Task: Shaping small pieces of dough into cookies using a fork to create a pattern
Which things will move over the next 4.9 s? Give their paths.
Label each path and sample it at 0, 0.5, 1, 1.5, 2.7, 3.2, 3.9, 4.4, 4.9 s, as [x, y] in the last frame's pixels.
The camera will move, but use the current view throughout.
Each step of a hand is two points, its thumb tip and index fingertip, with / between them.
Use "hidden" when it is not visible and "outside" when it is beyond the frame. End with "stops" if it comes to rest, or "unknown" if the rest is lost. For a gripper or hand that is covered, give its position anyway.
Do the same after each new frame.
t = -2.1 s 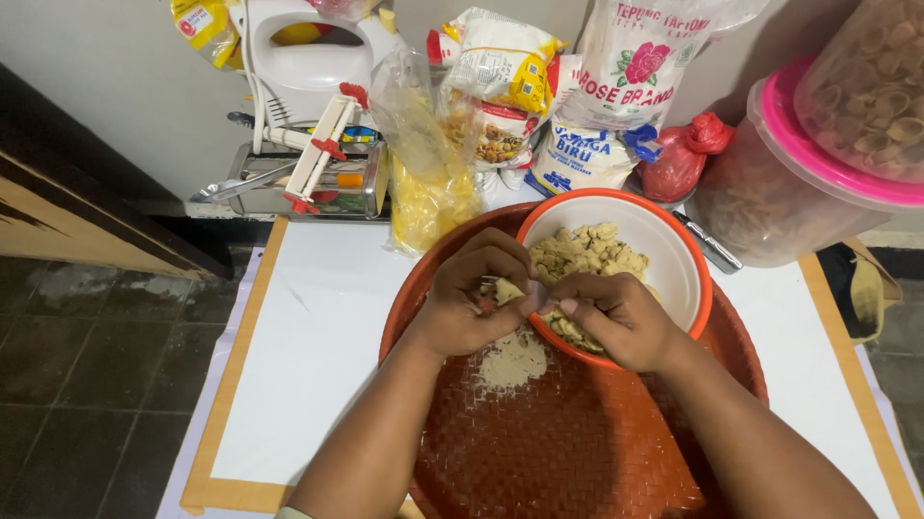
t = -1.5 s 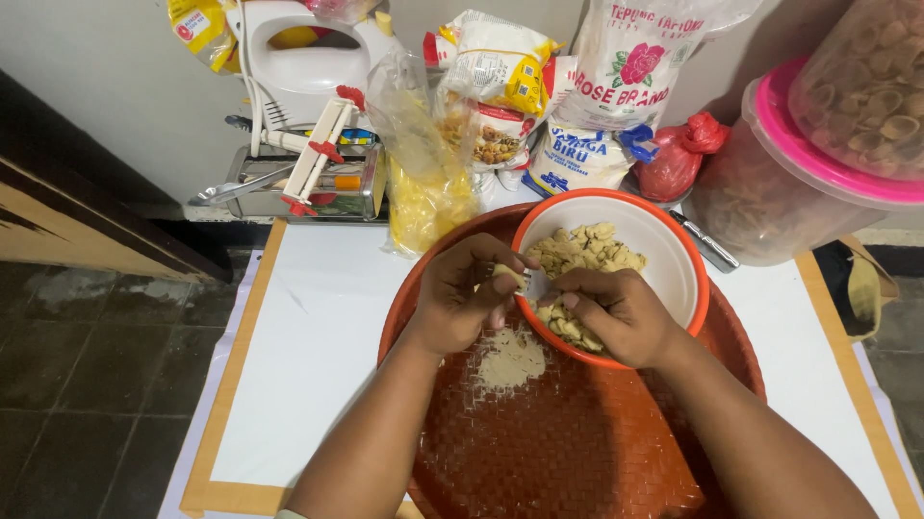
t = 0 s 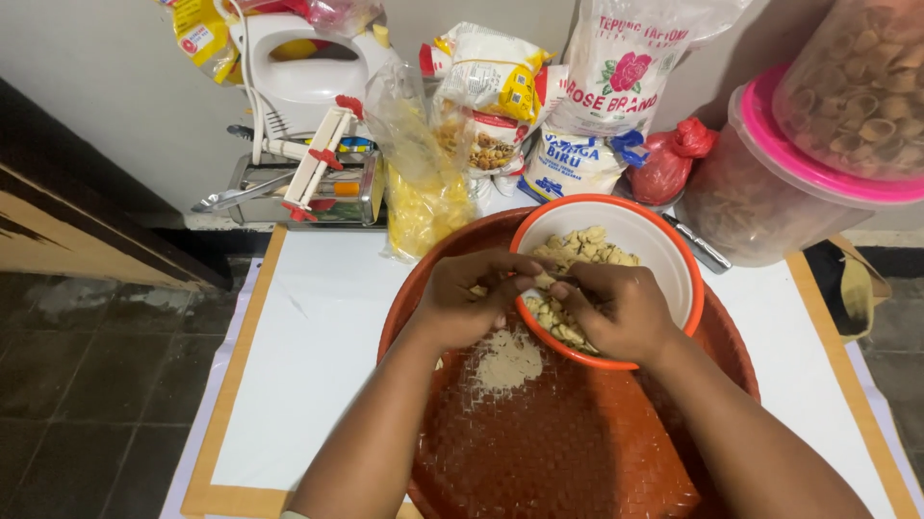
metal fork: [556, 284] [554, 290] [568, 306] [561, 305] [558, 306] [563, 290] [566, 299] [576, 302] [569, 291]
small dough piece: [543, 280] [535, 285] [539, 306] [543, 302] [541, 303] [550, 289] [557, 302] [559, 301] [555, 286]
left hand: [532, 282]/[536, 272] [538, 290]/[544, 267] [553, 310]/[560, 289] [540, 306]/[545, 291] [550, 309]/[549, 294] [549, 276]/[545, 274] [550, 302]/[556, 300] [542, 303]/[543, 291] [544, 284]/[539, 268]
right hand: [559, 286]/[575, 304] [560, 285]/[575, 315] [554, 310]/[582, 318] [555, 295]/[595, 331] [553, 296]/[603, 332] [561, 291]/[601, 318] [563, 277]/[605, 333] [573, 273]/[610, 333] [572, 267]/[608, 321]

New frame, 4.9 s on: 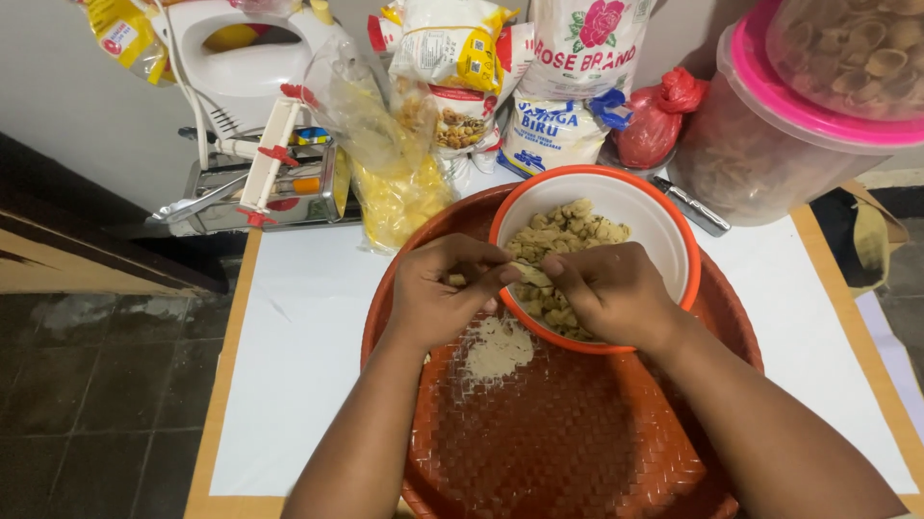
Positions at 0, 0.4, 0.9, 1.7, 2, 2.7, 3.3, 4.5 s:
metal fork: [546, 277] [544, 297] [583, 318] [566, 265] [555, 259] [545, 254] [549, 256] [541, 265]
small dough piece: [530, 274] [527, 296] [566, 319] [546, 257] [538, 250] [528, 242] [534, 244] [517, 255]
left hand: [517, 273]/[509, 256] [510, 288]/[518, 281] [528, 284]/[533, 293] [533, 276]/[533, 246] [526, 262]/[520, 232] [521, 258]/[506, 220] [517, 259]/[518, 228] [533, 261]/[523, 263]
right hand: [546, 252]/[590, 305] [545, 270]/[587, 313] [595, 298]/[593, 326] [581, 239]/[577, 311] [569, 237]/[560, 304] [552, 250]/[552, 292] [539, 238]/[563, 312] [556, 267]/[534, 282]

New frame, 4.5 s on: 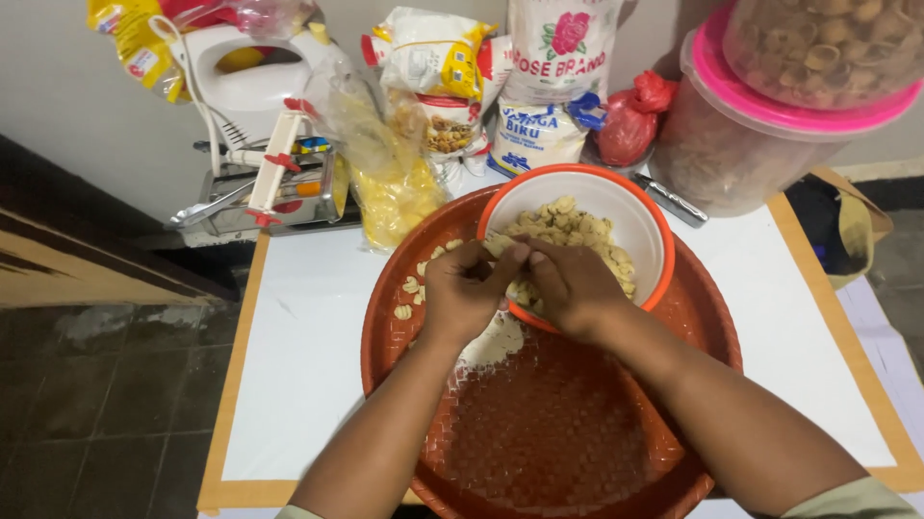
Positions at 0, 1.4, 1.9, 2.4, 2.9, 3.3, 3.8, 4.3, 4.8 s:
metal fork: [521, 254] [529, 280] [532, 278] [524, 282] [536, 259] stops
small dough piece: [500, 245] [507, 282] [509, 276] [512, 280] [516, 253] [515, 249] stops
left hand: [514, 251]/[506, 254] [517, 290]/[518, 271] [514, 285]/[511, 261] [514, 296]/[513, 260] [535, 267]/[502, 216] [523, 257]/[506, 215] [516, 255]/[507, 216] [513, 251]/[508, 218] [518, 247]/[506, 243]
right hand: [534, 254]/[517, 270] [528, 278]/[547, 304] [523, 278]/[546, 301] [522, 274]/[548, 305] [552, 259]/[518, 242] [552, 247]/[523, 265] [552, 241]/[536, 283] [548, 234]/[552, 289] [546, 240]/[553, 289]

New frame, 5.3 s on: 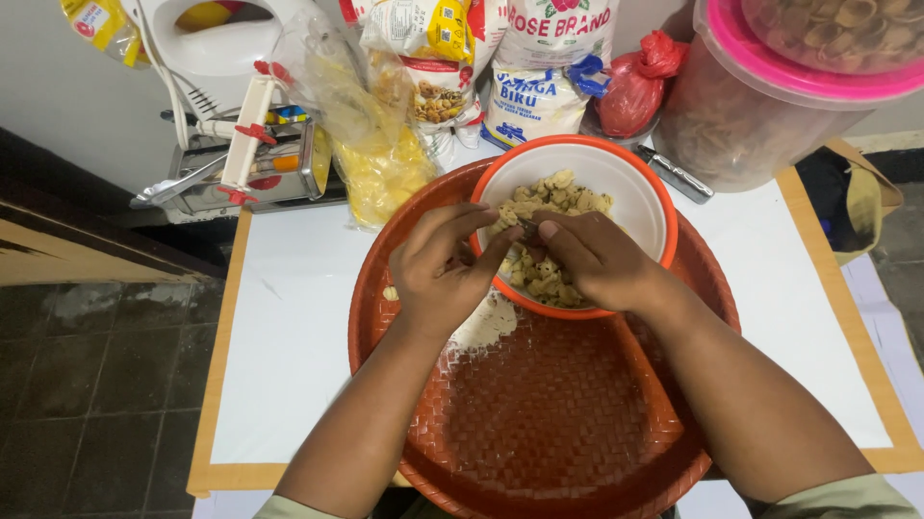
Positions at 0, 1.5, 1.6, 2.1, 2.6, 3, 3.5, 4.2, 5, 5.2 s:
metal fork: [531, 231] [527, 233] [527, 234] [535, 232] [534, 232] [530, 231] [593, 151] [614, 158] [632, 164] [607, 170]
small dough piece: [504, 219] [488, 215] [479, 211] [411, 247] [418, 292] [420, 302] hidden hidden hidden hidden
left hand: [512, 225]/[491, 214] [487, 225]/[493, 226] [478, 217]/[488, 222] [423, 257]/[408, 242] [414, 308]/[411, 289] [403, 308]/[417, 292] [501, 242]/[507, 226] [514, 188]/[523, 187] [490, 214]/[494, 189] [493, 216]/[487, 173]
right hand: [547, 214]/[542, 263] [545, 222]/[538, 260] [547, 224]/[538, 261] [547, 219]/[540, 254] [546, 219]/[544, 255] [548, 219]/[541, 258] [610, 157]/[585, 160] [608, 178]/[598, 170] [598, 185]/[613, 190] [588, 190]/[598, 199]

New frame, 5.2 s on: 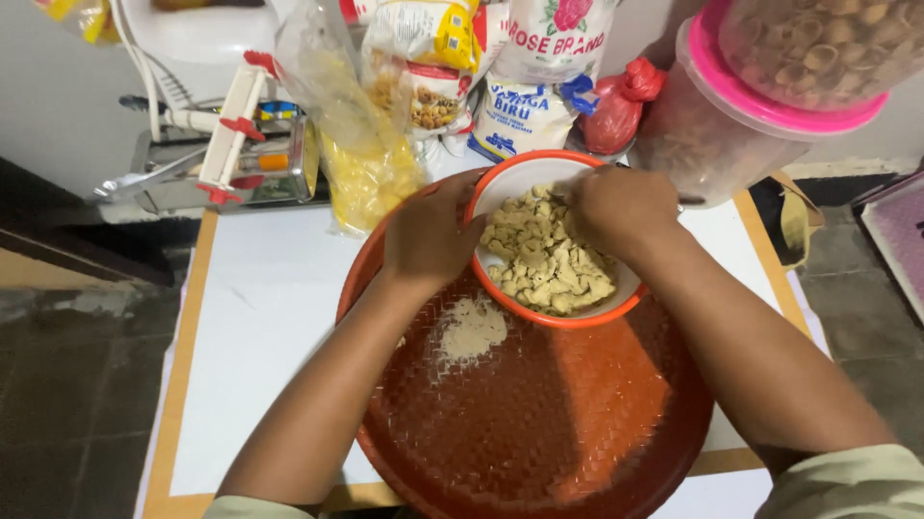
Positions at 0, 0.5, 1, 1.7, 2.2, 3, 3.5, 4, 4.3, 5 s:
metal fork: [600, 181] [534, 196] [534, 215] [552, 203] [559, 207] [541, 221] [538, 220] [536, 214] [538, 244] [543, 249]
small dough piece: hidden [501, 173] [483, 205] [477, 213] [490, 218] [497, 216] [469, 218] [482, 223] [495, 232] [492, 233]
left hand: [490, 222]/[484, 179] [504, 210]/[478, 177] [478, 221]/[475, 204] [476, 222]/[482, 202] [491, 228]/[488, 211] [507, 233]/[498, 205] [456, 198]/[484, 224] [491, 234]/[489, 211] [497, 245]/[484, 231] [500, 246]/[501, 222]
right hand: [581, 200]/[587, 208] [530, 200]/[541, 179] [537, 213]/[536, 213] [563, 193]/[551, 215] [580, 192]/[564, 222] [541, 207]/[548, 218] [542, 208]/[542, 211] [530, 229]/[535, 208] [518, 241]/[516, 219] [528, 254]/[512, 217]

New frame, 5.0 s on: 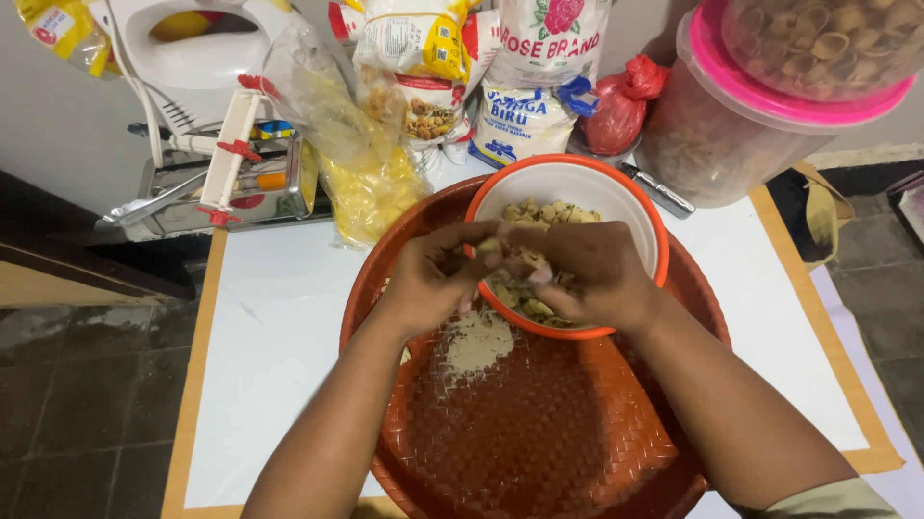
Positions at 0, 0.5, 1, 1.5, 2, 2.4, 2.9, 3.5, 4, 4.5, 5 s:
metal fork: [537, 265] [555, 200] [610, 169] [589, 181] [570, 190] [556, 197] [545, 196] [536, 225] [531, 259] [545, 245] [523, 224]
small dough piece: [488, 248] [453, 226] [455, 229] [462, 231] [450, 222] [457, 228] [454, 218] [474, 224] [487, 245] [491, 239] [466, 225]
left hand: [497, 262]/[498, 237] [462, 225]/[465, 219] [468, 232]/[466, 225] [473, 234]/[478, 216] [451, 225]/[462, 212] [462, 233]/[473, 224] [456, 224]/[454, 195] [469, 235]/[469, 213] [486, 250]/[482, 244] [487, 248]/[496, 228] [458, 231]/[469, 215]
right hand: [521, 271]/[505, 233] [560, 208]/[545, 187] [605, 185]/[599, 150] [609, 198]/[588, 194] [570, 196]/[571, 204] [555, 201]/[557, 207] [565, 204]/[557, 192] [557, 219]/[548, 219] [538, 254]/[518, 238] [546, 238]/[540, 208] [538, 229]/[531, 212]

